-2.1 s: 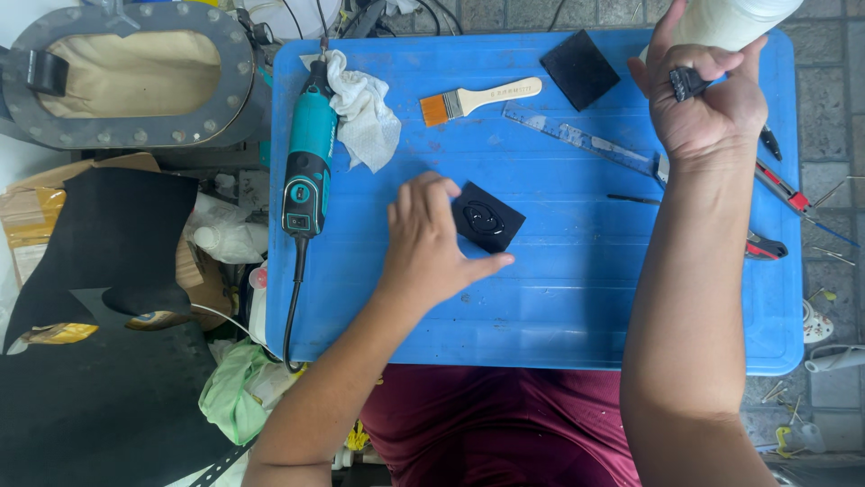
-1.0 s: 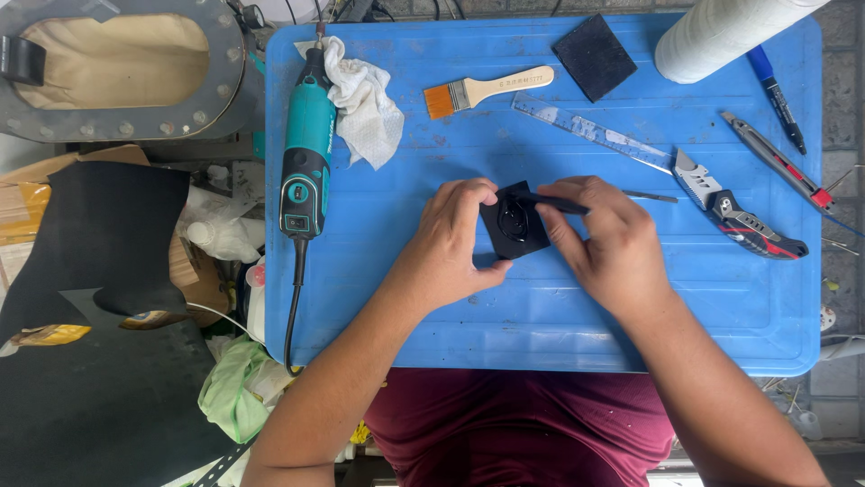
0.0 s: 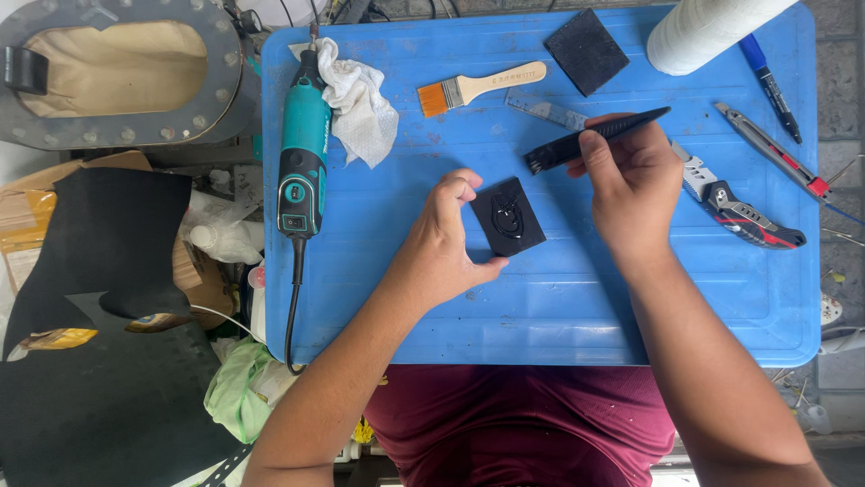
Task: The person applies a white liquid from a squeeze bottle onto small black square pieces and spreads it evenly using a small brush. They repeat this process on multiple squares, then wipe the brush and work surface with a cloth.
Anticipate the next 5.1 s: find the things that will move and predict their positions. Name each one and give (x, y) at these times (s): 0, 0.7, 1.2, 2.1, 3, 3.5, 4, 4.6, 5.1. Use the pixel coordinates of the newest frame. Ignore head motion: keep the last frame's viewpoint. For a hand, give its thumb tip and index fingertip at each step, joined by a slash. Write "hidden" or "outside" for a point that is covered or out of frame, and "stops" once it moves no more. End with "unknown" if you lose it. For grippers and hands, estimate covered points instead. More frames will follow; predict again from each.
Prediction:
small black square piece: (507, 218) (516, 226) (516, 230) (506, 227) (496, 234) (500, 235) (498, 232) (487, 240) (495, 233)
small black brush: (595, 137) (581, 183) (578, 189) (601, 179) (570, 192) (564, 197) (567, 199) (561, 205) (574, 201)
left hand: (508, 263)/(471, 191) (528, 267)/(483, 218) (496, 263)/(488, 186) (498, 265)/(467, 213) (492, 279)/(470, 205) (495, 276)/(476, 214) (521, 260)/(469, 220) (466, 266)/(468, 186) (490, 271)/(462, 207)
right hand: (576, 140)/(578, 135) (583, 180)/(586, 172) (583, 188)/(583, 178) (591, 177)/(596, 170) (571, 192)/(575, 183) (575, 192)/(582, 181) (577, 194)/(582, 185) (563, 203)/(565, 195) (579, 197)/(584, 187)

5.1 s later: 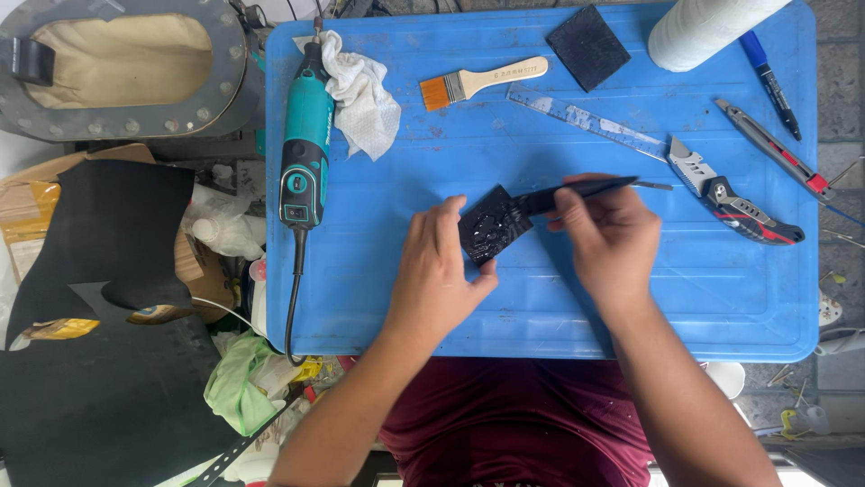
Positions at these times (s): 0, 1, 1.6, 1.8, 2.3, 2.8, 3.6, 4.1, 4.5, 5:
small black brush: (572, 192) (589, 184) (579, 172) (550, 184) (557, 198) (573, 175) (591, 194) (606, 197) (563, 208) (603, 194)
left hand: (488, 263)/(460, 198) (479, 270)/(476, 178) (493, 270)/(465, 194) (496, 271)/(466, 198) (515, 269)/(466, 210) (516, 267)/(464, 213) (523, 262)/(452, 216) (471, 267)/(471, 211) (487, 270)/(460, 222) (509, 268)/(450, 254)
right hand: (577, 188)/(582, 178) (565, 189)/(570, 179) (555, 177)/(558, 172) (549, 182)/(554, 173) (558, 192)/(562, 183) (550, 178)/(555, 171) (567, 193)/(575, 185) (578, 197)/(585, 187) (566, 201)/(573, 190) (584, 194)/(593, 185)

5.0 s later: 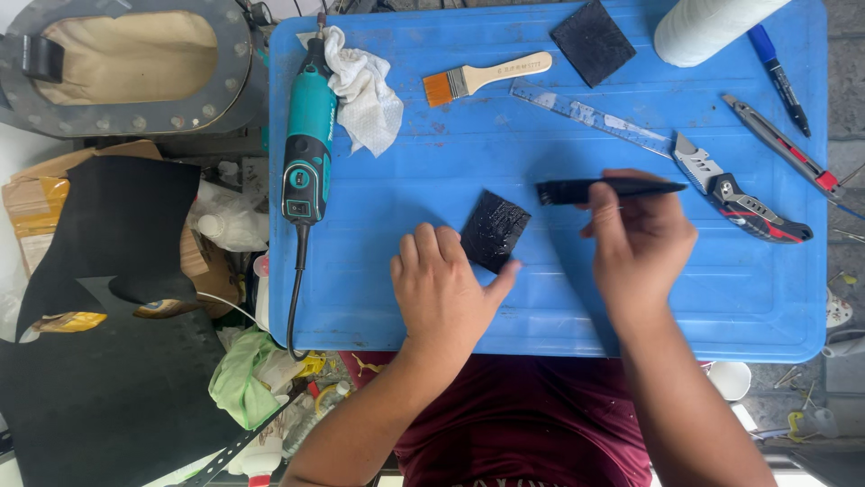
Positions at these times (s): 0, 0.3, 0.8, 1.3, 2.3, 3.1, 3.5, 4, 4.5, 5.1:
small black square piece: (495, 231) (492, 232) (494, 235) (497, 236) (492, 239) (488, 239) (490, 235) (500, 249) (496, 246) (502, 234)
small black brush: (610, 189) (588, 193) (562, 199) (554, 206) (636, 200) (567, 219) (628, 191) (619, 206) (578, 218) (546, 228)
left hand: (514, 264)/(454, 248) (467, 286)/(484, 187) (479, 274)/(470, 200) (504, 278)/(456, 218) (515, 276)/(442, 235) (461, 263)/(474, 210) (479, 272)/(456, 218) (542, 321)/(458, 286) (479, 285)/(483, 210) (512, 275)/(469, 213)
right hand: (591, 189)/(600, 181) (572, 196)/(578, 184) (566, 196)/(573, 185) (564, 200)/(571, 190) (616, 198)/(626, 188) (572, 216)/(580, 203) (596, 193)/(605, 184) (612, 203)/(623, 191) (573, 220)/(585, 210) (545, 224)/(553, 214)

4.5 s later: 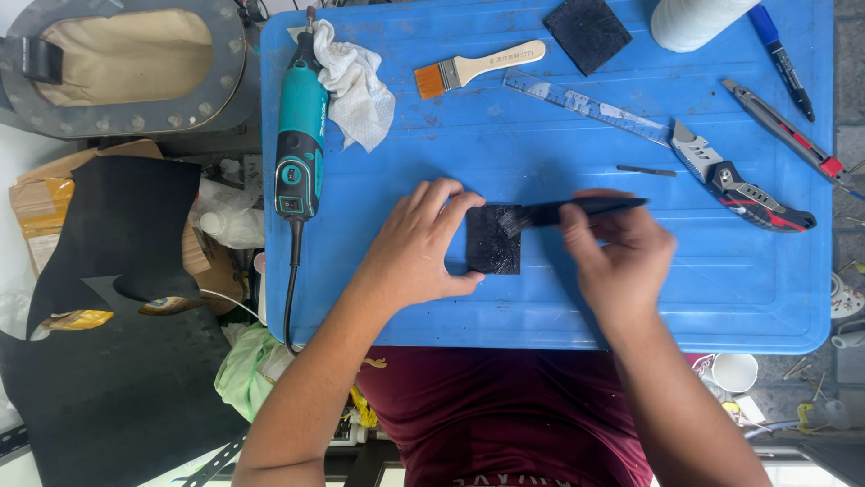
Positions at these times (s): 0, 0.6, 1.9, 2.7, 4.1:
small black square piece: (493, 239) (498, 227) (498, 229) (483, 221) outside
small black brush: (574, 210) (542, 220) (584, 224) (641, 207) (663, 192)
left hand: (477, 278)/(478, 203) (510, 268)/(465, 206) (479, 269)/(480, 193) (471, 259)/(446, 209) outside
right hand: (569, 211)/(582, 201) (541, 216)/(549, 205) (577, 221)/(588, 209) (620, 202)/(632, 191) (680, 191)/(676, 178)

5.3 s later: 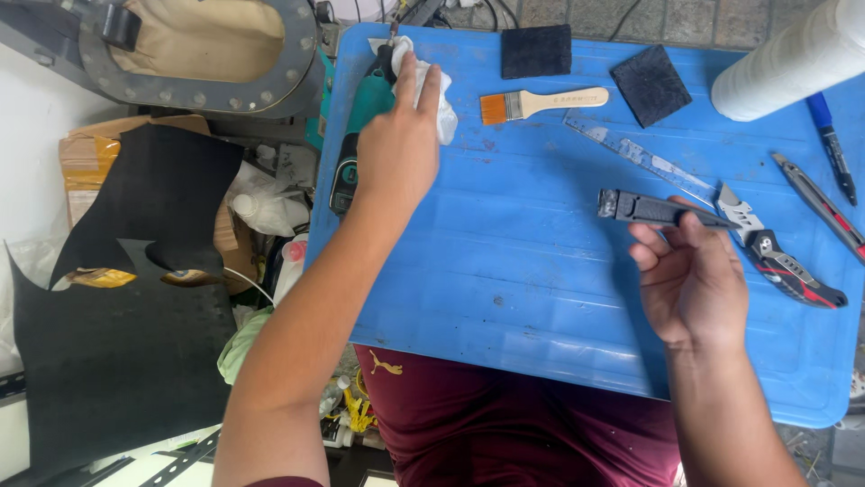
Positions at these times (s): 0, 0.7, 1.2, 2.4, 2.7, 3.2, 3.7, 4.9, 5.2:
small black brush: (666, 212) (623, 233) (595, 242) (613, 238) (584, 240) (607, 237) (609, 257) (610, 276) (552, 196)
crumpled white cloth: (430, 92) (551, 216) (575, 234) (593, 213) (550, 230) (547, 228) (575, 233) (579, 269) (536, 212)
left hand: (416, 128)/(424, 78) (541, 224)/(546, 192) (534, 223)/(573, 209) (563, 225)/(591, 185) (564, 222)/(568, 205) (551, 227)/(556, 198) (555, 229)/(577, 203) (482, 173)/(474, 154) (486, 176)/(477, 156)
right hand: (693, 220)/(677, 202) (622, 247)/(618, 224) (575, 258)/(577, 239) (600, 245)/(593, 254) (584, 251)/(563, 272) (608, 253)/(616, 262) (589, 257)/(587, 254) (609, 291)/(610, 266) (558, 215)/(556, 195)

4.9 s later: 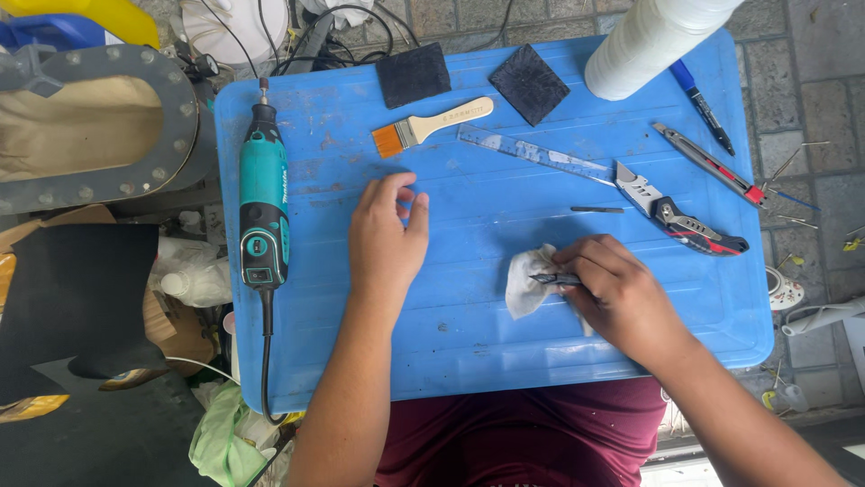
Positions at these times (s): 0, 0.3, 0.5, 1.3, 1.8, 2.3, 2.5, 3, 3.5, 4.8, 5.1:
small black brush: (565, 279) (496, 210) (497, 251) (481, 218) (514, 244) (622, 185) (677, 155) (659, 168) (651, 167) (636, 181) (623, 200)
crumpled white cloth: (532, 280) (483, 230) (480, 264) (480, 228) (500, 249) (551, 217) (586, 188) (580, 195) (577, 195) (578, 204) (577, 213)
left hand: (424, 197)/(413, 179) (429, 199)/(416, 181) (426, 199)/(416, 182) (421, 198)/(414, 183) (427, 203)/(420, 189) (486, 242)/(453, 194) (488, 235)/(458, 192) (458, 244)/(465, 238) (483, 278)/(477, 272) (487, 256)/(493, 234) (532, 274)/(461, 219)
right hand: (567, 293)/(563, 271) (506, 226)/(499, 209) (510, 261)/(497, 244) (495, 232)/(487, 213) (517, 260)/(513, 239) (569, 208)/(587, 203) (604, 189)/(637, 190) (601, 190)/(630, 194) (598, 190)/(624, 190) (599, 201)/(616, 195) (606, 213)/(606, 194)

